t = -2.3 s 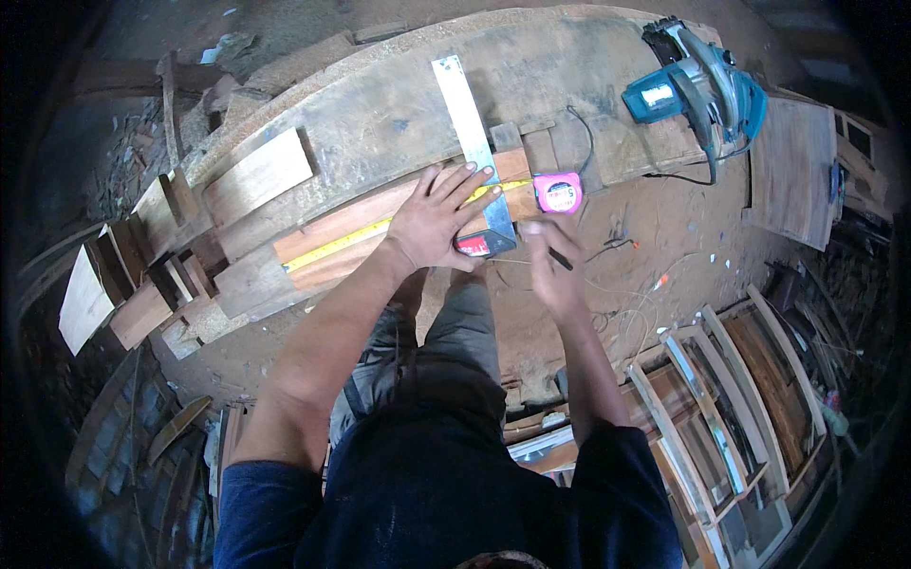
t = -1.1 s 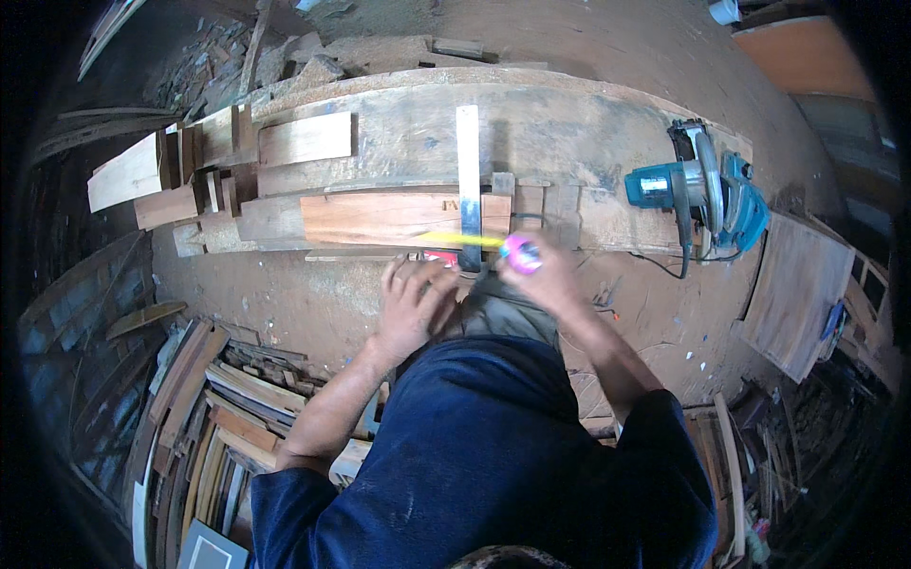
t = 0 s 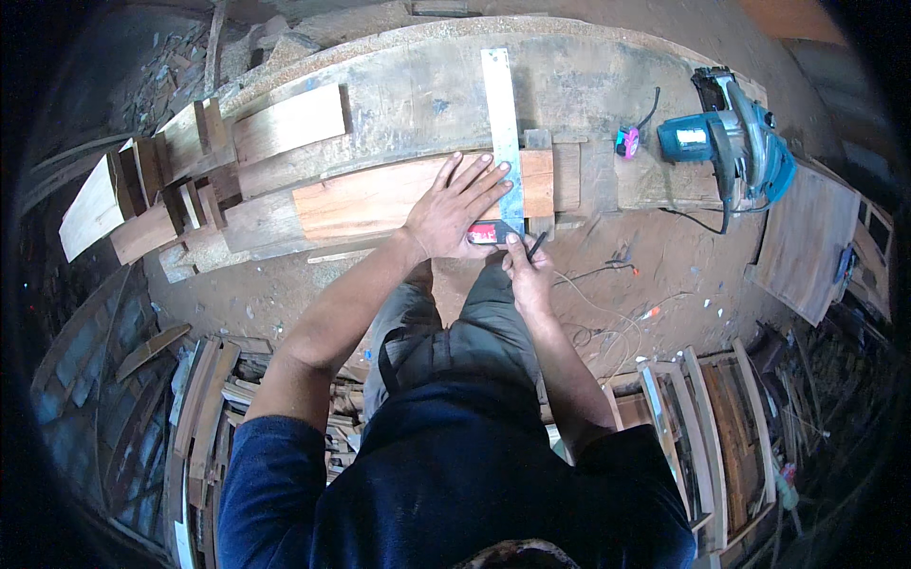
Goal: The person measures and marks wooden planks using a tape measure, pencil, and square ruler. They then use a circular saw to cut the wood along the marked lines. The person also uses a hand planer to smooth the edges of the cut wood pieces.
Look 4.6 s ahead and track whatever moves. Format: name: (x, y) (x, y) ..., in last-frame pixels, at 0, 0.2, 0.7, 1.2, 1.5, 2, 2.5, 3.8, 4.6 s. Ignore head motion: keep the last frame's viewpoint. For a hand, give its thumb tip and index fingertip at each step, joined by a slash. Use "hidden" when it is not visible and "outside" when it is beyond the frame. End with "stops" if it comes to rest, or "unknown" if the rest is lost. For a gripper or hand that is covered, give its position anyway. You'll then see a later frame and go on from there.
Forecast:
metal try square: (505, 139) (505, 139) (508, 138) (508, 140) (507, 140) (499, 143) (654, 135) (599, 156) (623, 100)
black pencil: (535, 248) (536, 248) (538, 248) (564, 166) (550, 219) hidden hidden hidden (662, 120)
reddish wooden plank: (420, 195) (420, 195) (420, 195) (420, 195) (420, 195) (420, 195) (420, 188) (461, 188) (482, 183)
left hand: (495, 248)/(512, 183) (492, 249)/(514, 184) (495, 253)/(516, 184) (490, 247)/(514, 183) (492, 248)/(514, 183) (485, 250)/(510, 186) (340, 213)/(301, 212) (346, 209)/(344, 209) (398, 215)/(351, 190)
right hand: (512, 237)/(504, 242) (514, 235)/(507, 237) (517, 234)/(507, 241) (571, 172)/(559, 166) (551, 228)/(550, 211) (510, 223)/(497, 233) (668, 188)/(659, 191) (625, 187)/(640, 165) (637, 148)/(641, 128)

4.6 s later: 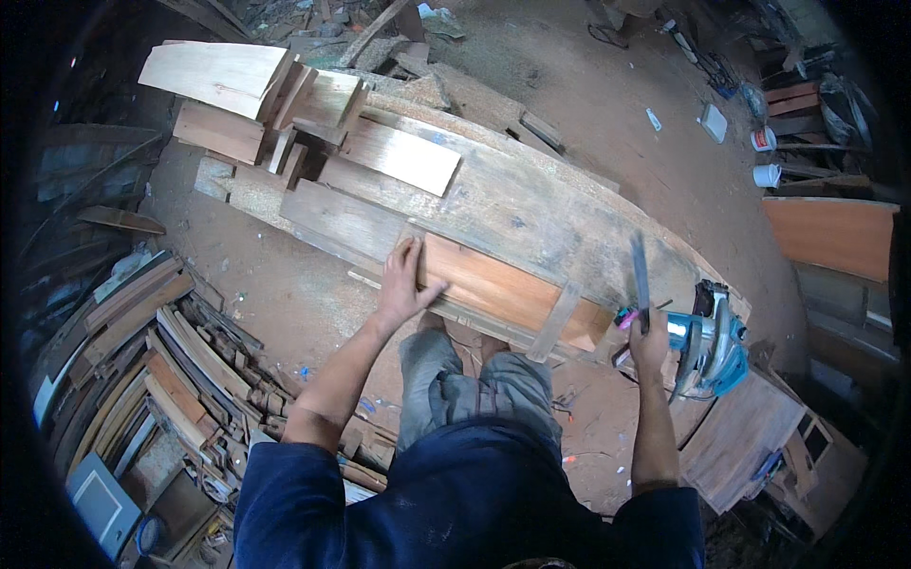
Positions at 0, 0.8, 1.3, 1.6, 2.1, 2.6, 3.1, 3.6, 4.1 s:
metal try square: (641, 282) (498, 170) stops
black pencil: (660, 306) (608, 321) (591, 314) (589, 315) (582, 311) (583, 311) (612, 333) (617, 332) (623, 331)
left hand: (441, 284)/(416, 243) (480, 313)/(496, 260) (477, 312)/(496, 262) (476, 312)/(492, 261) (450, 287)/(408, 246) (426, 256)/(410, 242) (411, 243)/(412, 244) (425, 251)/(423, 253) (435, 251)/(421, 237)
right hand: (633, 319)/(642, 306) (577, 338)/(605, 295) (568, 348)/(598, 295) (568, 348)/(595, 296) (563, 345)/(588, 288) (564, 345)/(587, 288) (593, 322)/(592, 317) (603, 326)/(602, 320) (600, 327)/(617, 314)

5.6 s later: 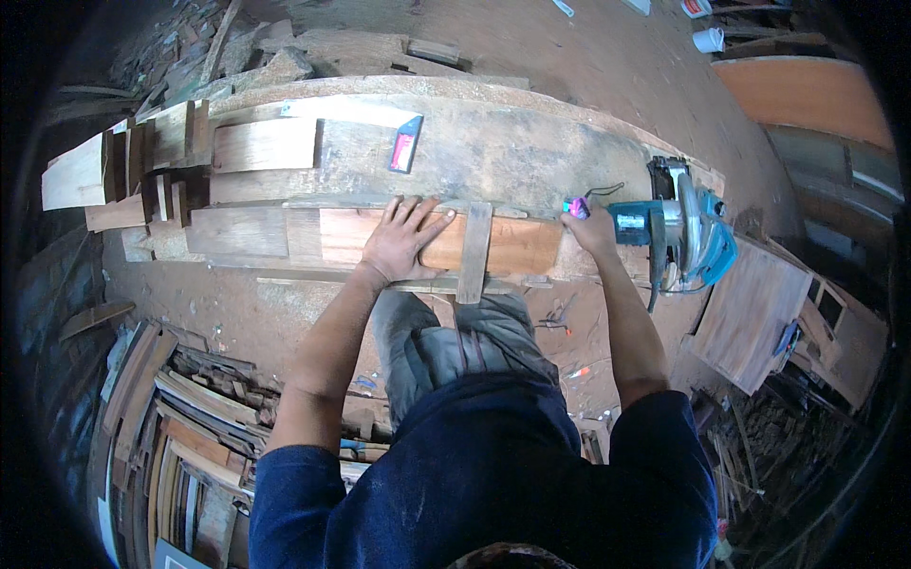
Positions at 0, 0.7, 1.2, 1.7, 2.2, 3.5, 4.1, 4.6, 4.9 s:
pink tape measure: (576, 208) (435, 134) stops
left hand: (438, 272)/(453, 211) (440, 277)/(450, 217) (441, 276)/(451, 212) (403, 268)/(360, 208) (375, 269)/(330, 212) (367, 269)/(325, 215) (364, 268)/(321, 217) (426, 272)/(418, 207) (437, 269)/(450, 208)
right hand: (561, 214)/(581, 203) (483, 146)/(478, 130) (611, 440)/(625, 396) (583, 273)/(602, 245) (552, 256)/(551, 242) (602, 208)/(592, 183) (612, 199)/(599, 170) (648, 252)/(677, 239) (646, 240)/(663, 227)

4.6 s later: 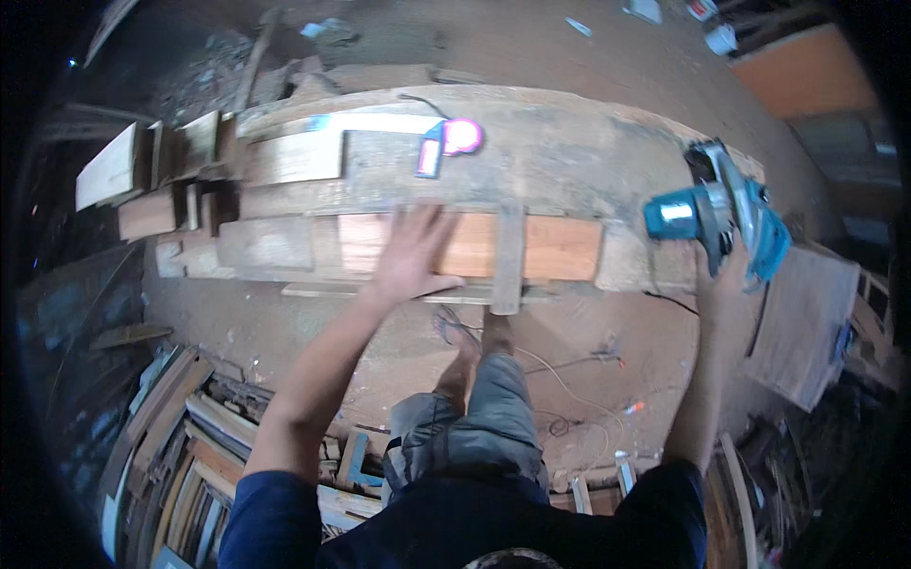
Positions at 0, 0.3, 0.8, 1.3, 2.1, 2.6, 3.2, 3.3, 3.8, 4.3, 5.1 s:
teal circular saw: (707, 212) (713, 220) (714, 220) (702, 295) (579, 342) (579, 339) (584, 348) (608, 355) (698, 188) (672, 172) (672, 172)
wooden-handled hatchet: hidden hidden hidden (732, 235) (732, 235) (732, 235) (732, 235) (732, 235) (729, 234) (726, 233) (802, 229)
left hand: (462, 282)/(450, 210) (473, 279)/(485, 210) (473, 282)/(483, 213) stops
right hand: (701, 248)/(730, 230) (698, 240)/(713, 227) (701, 239)/(711, 229) (721, 327)/(723, 322) (600, 387)/(604, 368) (601, 380)/(606, 359) (608, 392)/(615, 370) (627, 400)/(636, 379) (673, 207)/(694, 189) (731, 232)/(741, 227) (793, 228)/(810, 241)

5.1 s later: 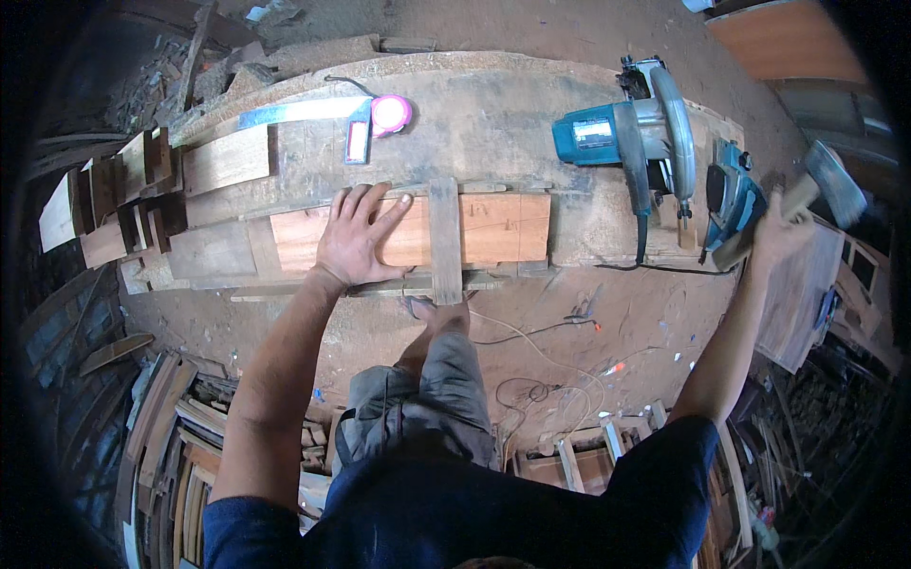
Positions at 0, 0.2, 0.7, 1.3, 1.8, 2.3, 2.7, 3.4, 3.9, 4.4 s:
teal circular saw: (632, 137) (632, 137) (632, 137) (632, 137) (632, 137) (636, 134) (672, 197) (538, 337) (535, 330) (534, 328)
wooden-handled hatchet: (791, 203) (801, 306) (575, 301) (574, 303) (726, 213) (695, 234) (631, 273) stops
right hand: (780, 197)/(799, 212) (774, 273)/(795, 286) (570, 303)/(576, 296) (567, 321)/(575, 309) (718, 203)/(723, 198) (628, 169)/(645, 158) (679, 241)/(696, 225) (563, 387)/(567, 369) (559, 382)/(566, 362) (558, 383)/(565, 357)

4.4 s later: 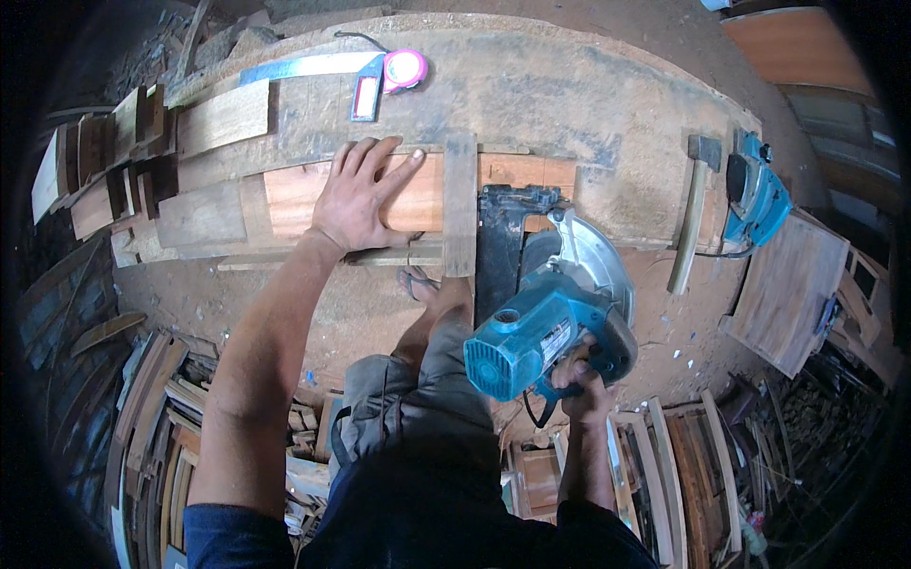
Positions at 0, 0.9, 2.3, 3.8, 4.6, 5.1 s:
teal circular saw: (549, 307) (656, 85) (661, 87) (663, 81) (675, 236) (545, 311)
wooden-handled hatchet: (695, 203) (695, 203) (599, 276) (670, 251) stops
right hand: (576, 368)/(583, 339) (646, 101)/(666, 85) (585, 280)/(591, 277) (641, 84)/(661, 81) (714, 286)/(724, 262) (578, 373)/(583, 346)

